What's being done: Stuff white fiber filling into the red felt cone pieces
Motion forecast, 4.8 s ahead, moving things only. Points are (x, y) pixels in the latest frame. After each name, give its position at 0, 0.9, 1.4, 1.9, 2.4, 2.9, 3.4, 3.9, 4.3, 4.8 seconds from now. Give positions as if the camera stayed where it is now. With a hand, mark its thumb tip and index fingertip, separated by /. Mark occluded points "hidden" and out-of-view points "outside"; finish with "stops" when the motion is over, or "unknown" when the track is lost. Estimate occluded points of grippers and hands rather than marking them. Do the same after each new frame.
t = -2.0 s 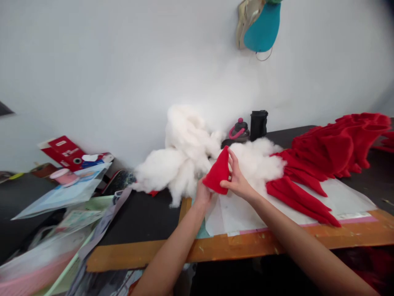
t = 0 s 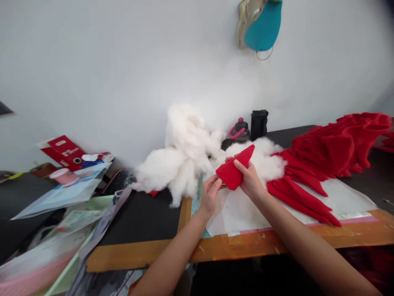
red felt cone: (300, 199) (300, 199) (300, 199) (300, 199) (249, 170) (193, 167) (213, 174) (208, 175) (205, 175) (218, 178)
left hand: (222, 178)/(227, 179) (233, 186)/(238, 189) (225, 178)/(231, 182) (231, 180)/(234, 186) (219, 174)/(220, 167) (191, 173)/(187, 169) (218, 184)/(221, 172) (215, 180)/(216, 171) (218, 178)/(217, 176) (232, 186)/(230, 188)

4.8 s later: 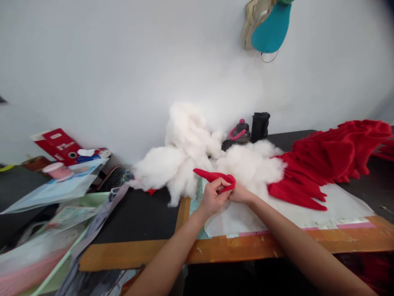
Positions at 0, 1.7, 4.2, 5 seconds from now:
red felt cone: (219, 178) (214, 183) (222, 189) (218, 191)
left hand: (232, 187)/(230, 189) (201, 169)/(205, 171) (202, 168)/(206, 174) (200, 168)/(206, 178)

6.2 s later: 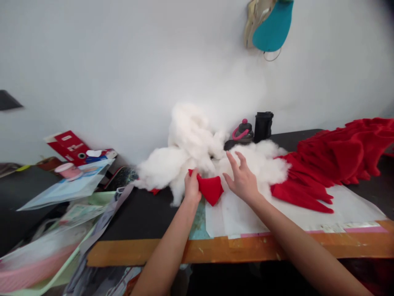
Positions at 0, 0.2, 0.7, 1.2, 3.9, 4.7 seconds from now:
red felt cone: (210, 188) (213, 191) (205, 185) (203, 184) (209, 190) (212, 167)
left hand: (198, 168)/(196, 173) (207, 172)/(196, 167) (228, 188)/(218, 177) (224, 180)/(215, 169) (215, 176)/(215, 174) (214, 183)/(217, 178)
right hand: (225, 177)/(225, 159) (226, 182)/(228, 168) (236, 169)/(239, 159) (233, 178)/(225, 171) unknown

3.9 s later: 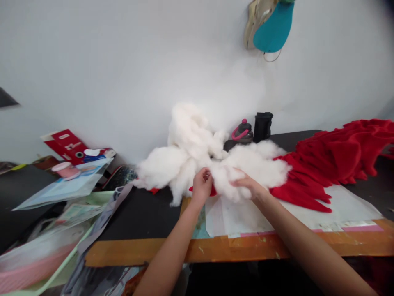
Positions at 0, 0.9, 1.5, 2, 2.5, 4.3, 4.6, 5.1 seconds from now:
red felt cone: (209, 189) (212, 167) (217, 174) (209, 174) (220, 172) (233, 180) (227, 177) (236, 175)
white fiber clump: hidden (228, 178) (231, 175) (221, 183) (230, 183) hidden hidden hidden
left hand: (216, 175)/(215, 173) (214, 183)/(217, 178) (229, 187)/(225, 175) (215, 180)/(214, 178) (224, 187)/(225, 187) (237, 201)/(231, 205) (224, 187)/(222, 186) (231, 192)/(230, 188)

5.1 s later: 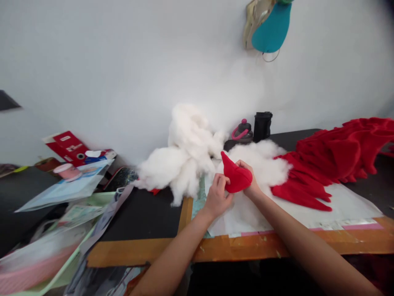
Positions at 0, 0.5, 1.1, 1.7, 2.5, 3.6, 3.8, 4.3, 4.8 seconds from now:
red felt cone: (236, 175) (216, 174) (222, 173) (226, 170) (221, 168) (196, 169) (187, 169) (215, 169) (217, 171)
white fiber wad: hidden (228, 191) (231, 190) (233, 184) (222, 177) (211, 176) (199, 173) (229, 175) (222, 175)
left hand: (231, 191)/(229, 187) (214, 176)/(210, 182) (223, 185)/(220, 184) (230, 189)/(229, 182) (220, 177)/(218, 177) (202, 169)/(202, 169) (195, 167)/(197, 167) (222, 175)/(220, 173) (215, 173)/(215, 171)
right hand: (234, 170)/(238, 173) (225, 182)/(222, 170) (228, 177)/(232, 175) (228, 175)/(232, 170) (224, 177)/(225, 170) (229, 180)/(221, 179) (235, 173)/(229, 172) (225, 178)/(222, 169) (225, 174)/(222, 173)

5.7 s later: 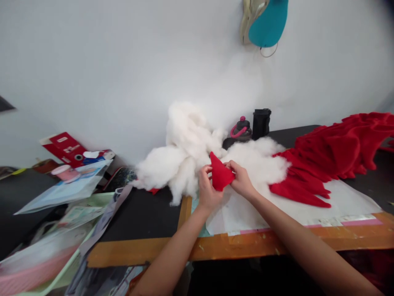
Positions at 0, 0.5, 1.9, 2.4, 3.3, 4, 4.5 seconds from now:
red felt cone: (220, 173) (221, 175) (217, 176) (225, 181) (221, 170) stops
left hand: (224, 183)/(215, 169) (218, 185)/(215, 175) (220, 181)/(209, 168) (223, 188)/(222, 175) (219, 179)/(212, 169) (220, 176)/(212, 175) (215, 176)/(210, 172)
right hand: (227, 177)/(230, 174) (227, 178)/(225, 170) (223, 183)/(222, 173) (229, 177)/(233, 179) (229, 179)/(230, 175) (221, 176)/(222, 166) (222, 173)/(230, 173)

